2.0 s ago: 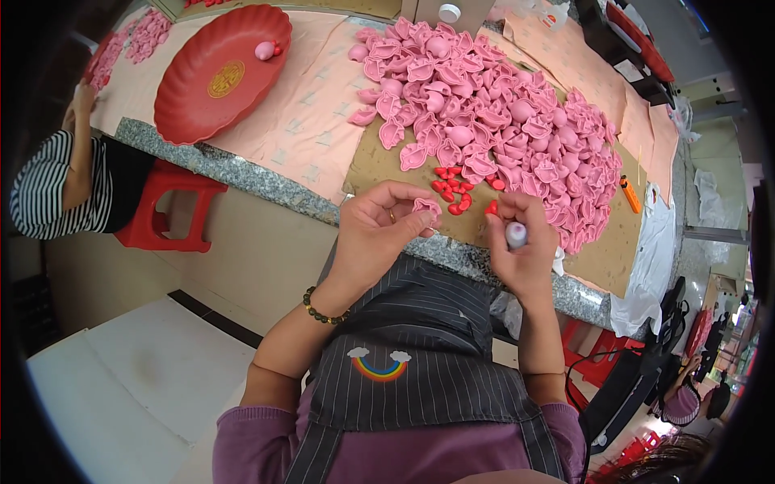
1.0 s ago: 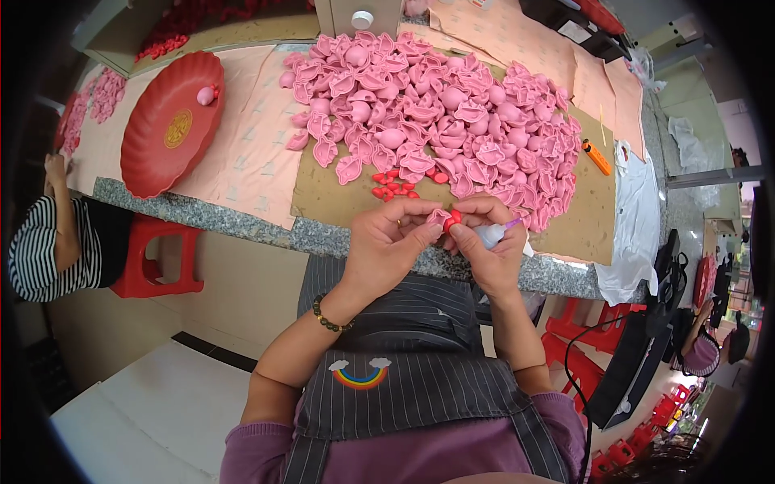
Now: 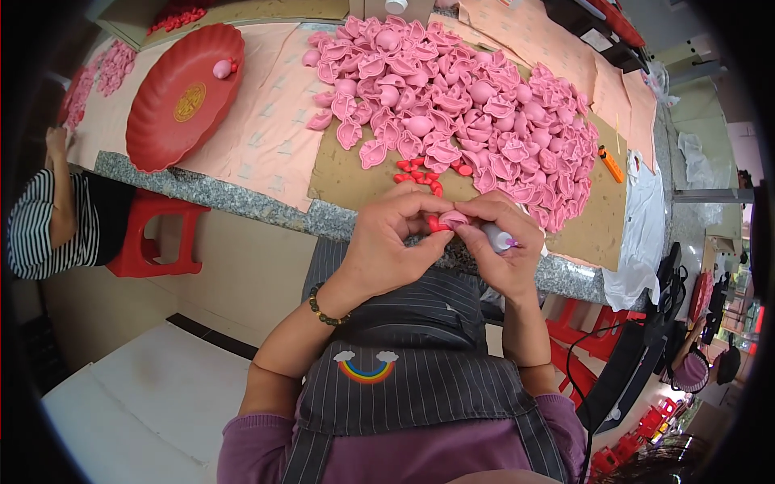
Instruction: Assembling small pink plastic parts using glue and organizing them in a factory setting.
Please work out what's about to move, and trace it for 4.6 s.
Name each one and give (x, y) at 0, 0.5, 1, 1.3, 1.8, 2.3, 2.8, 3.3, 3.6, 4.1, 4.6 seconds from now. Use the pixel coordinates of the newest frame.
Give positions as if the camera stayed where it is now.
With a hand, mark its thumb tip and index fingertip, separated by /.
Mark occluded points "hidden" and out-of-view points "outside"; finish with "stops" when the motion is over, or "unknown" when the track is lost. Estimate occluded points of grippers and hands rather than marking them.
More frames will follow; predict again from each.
pink plastic shell piece: (453, 219) (447, 237) (400, 227) (415, 214) hidden hidden hidden hidden hidden hidden hidden
small red plastic piece: (436, 224) (432, 234) (380, 226) (398, 218) (436, 231) (478, 220) (476, 216) (481, 230) stops
glue bottle with purple nozzle: (499, 240) (482, 252) (484, 238) (494, 227) (463, 235) (516, 219) (514, 213) (517, 234) stops
orange lighter: (612, 165) (612, 165) (612, 165) (612, 165) (612, 165) (603, 152) (594, 217) (579, 229) stops
left hand: (449, 234)/(452, 207) (435, 247)/(438, 190) (391, 236)/(401, 207) (395, 225)/(406, 197) (455, 251)/(462, 221) (508, 240)/(508, 225) (510, 232)/(506, 218) (510, 249)/(511, 233) stops
right hand: (467, 226)/(467, 204) (448, 246)/(450, 231) (464, 259)/(466, 207) (487, 236)/(480, 211) (469, 254)/(468, 218) (607, 175)/(612, 151) (587, 225)/(598, 192) (594, 232)/(561, 233) stops

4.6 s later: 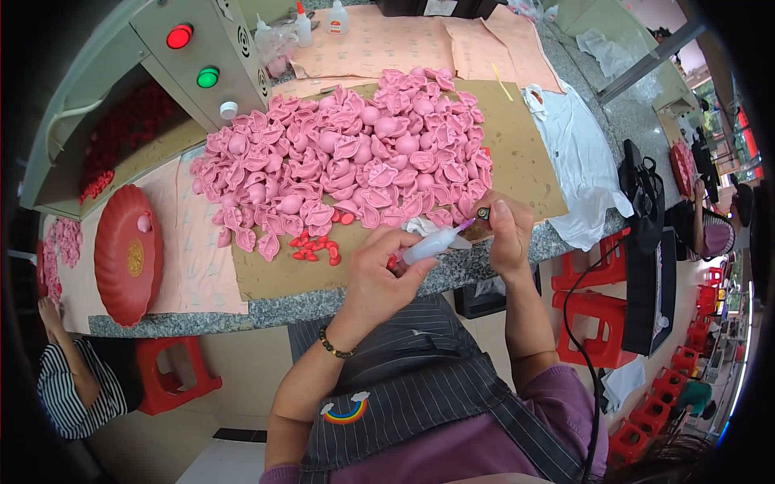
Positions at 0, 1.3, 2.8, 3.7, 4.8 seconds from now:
small red plastic piece: (392, 261) (393, 262) (392, 261) (374, 274) (314, 295)
glue bottle with purple nozzle: (430, 246) (430, 245) (429, 244) (411, 252) (396, 247)
orange lighter: (483, 214) (485, 216) (482, 218) (514, 195) (514, 195)
left hand: (431, 260)/(422, 246) (431, 260)/(421, 246) (430, 259)/(421, 245) (413, 275)/(407, 264) (323, 303)/(313, 257)
right hand: (498, 203)/(479, 219) (502, 205)/(474, 221) (496, 204)/(477, 227) (443, 264)/(434, 233) (406, 252)/(396, 235)

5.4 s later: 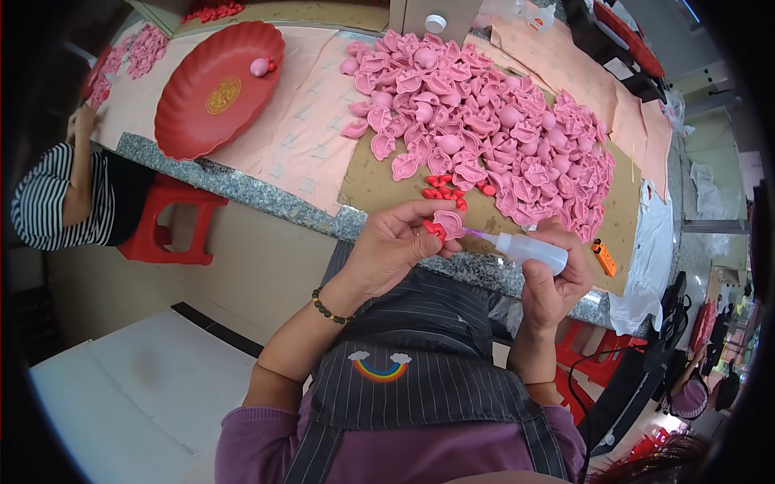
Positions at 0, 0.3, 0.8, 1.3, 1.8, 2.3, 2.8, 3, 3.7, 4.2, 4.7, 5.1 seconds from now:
left hand: (438, 242)/(451, 202) (440, 235)/(453, 203) (433, 224)/(455, 202) (433, 229)/(456, 206) (434, 230)/(456, 207) (435, 229)/(458, 206) (436, 232)/(458, 208) (435, 232)/(458, 209) (437, 234)/(456, 208) (436, 232)/(456, 208) (434, 229)/(452, 204) (433, 223)/(451, 199)
right hand: (521, 264)/(533, 240) (527, 259)/(537, 238) (513, 252)/(527, 237) (505, 256)/(519, 239) stops

